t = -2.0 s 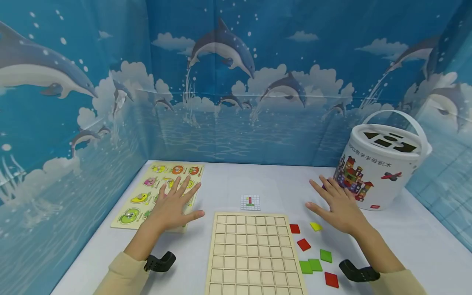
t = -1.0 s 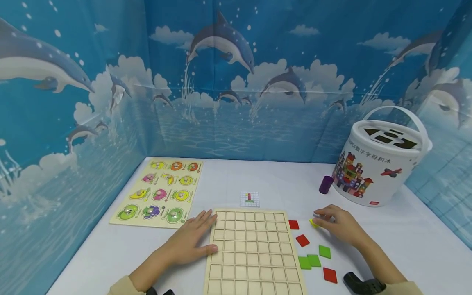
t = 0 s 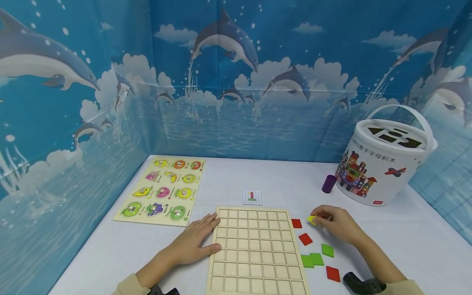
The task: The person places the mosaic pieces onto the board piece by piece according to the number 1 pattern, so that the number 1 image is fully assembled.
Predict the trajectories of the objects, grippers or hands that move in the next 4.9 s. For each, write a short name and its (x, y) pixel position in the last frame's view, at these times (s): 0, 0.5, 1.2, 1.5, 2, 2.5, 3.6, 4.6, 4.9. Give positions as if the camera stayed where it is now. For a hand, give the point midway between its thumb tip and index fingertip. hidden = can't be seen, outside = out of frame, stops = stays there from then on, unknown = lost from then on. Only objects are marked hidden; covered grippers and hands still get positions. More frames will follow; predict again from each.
yellow triangular mosaic piece: (312, 220) (297, 216) (264, 216) (255, 217) (242, 222) stops
right hand: (319, 219) (303, 214) (270, 215) (261, 216) (249, 220) (248, 223) (258, 220) (298, 219) (304, 221)

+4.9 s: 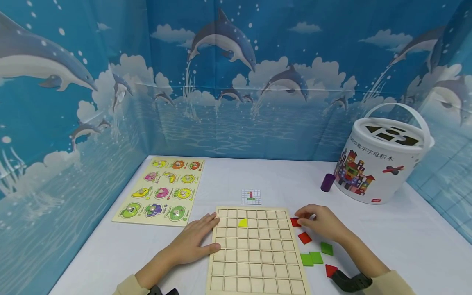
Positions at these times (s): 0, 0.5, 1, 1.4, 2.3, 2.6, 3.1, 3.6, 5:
red square mosaic piece: (296, 222) (296, 222) (297, 222) (297, 223) (281, 218) (274, 219) (263, 221) (254, 222) (252, 223)
right hand: (303, 220) (303, 221) (305, 222) (305, 220) (290, 216) (283, 216) (271, 217) (262, 220) (271, 217)

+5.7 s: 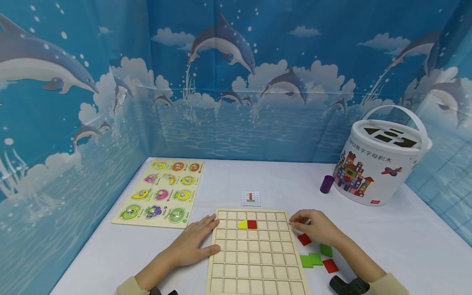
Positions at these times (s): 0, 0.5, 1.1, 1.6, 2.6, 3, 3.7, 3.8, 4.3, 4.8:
red square mosaic piece: (304, 239) (304, 239) (305, 238) (305, 239) (293, 232) (281, 229) (261, 233) (259, 233) (253, 234) (253, 234)
right hand: (297, 225) (307, 232) (310, 238) (311, 235) (300, 227) (289, 225) (268, 230) (265, 230) (259, 232) (260, 234)

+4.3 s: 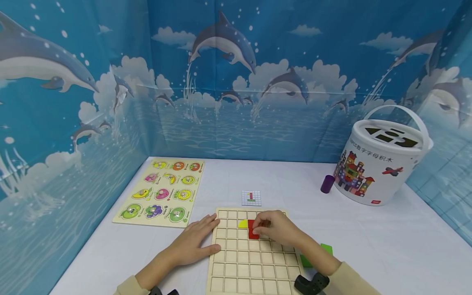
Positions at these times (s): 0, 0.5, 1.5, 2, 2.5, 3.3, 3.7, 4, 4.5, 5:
red square mosaic piece: (330, 266) (330, 266) (330, 266) (330, 266) (330, 266) (331, 265) (331, 266) (334, 264) (328, 260) (317, 247)
right hand: (260, 232) (260, 234) (274, 234) (293, 233) (314, 236) (334, 262) (337, 265) (339, 264) (334, 260) (322, 247)

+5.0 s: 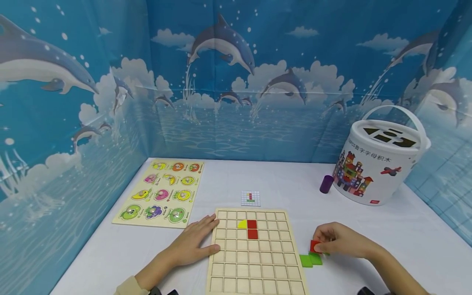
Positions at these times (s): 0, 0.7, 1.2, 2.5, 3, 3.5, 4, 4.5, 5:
red square mosaic piece: (316, 247) (290, 239) (276, 238) (254, 244) stops
right hand: (321, 247) (296, 240) (281, 239) (258, 242) (260, 243) (262, 246) (263, 245) (277, 245) (296, 242)

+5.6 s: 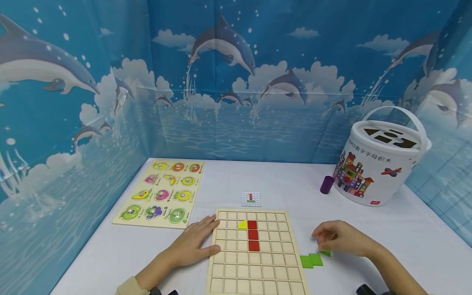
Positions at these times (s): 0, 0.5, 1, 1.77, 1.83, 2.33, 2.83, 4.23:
green square mosaic piece: (325, 252) (326, 252) (326, 251) (324, 247) (322, 247) (310, 246) (293, 245) (251, 252)
right hand: (322, 243) (332, 252) (330, 252) (328, 243) (326, 242) (315, 242) (299, 242) (256, 251)

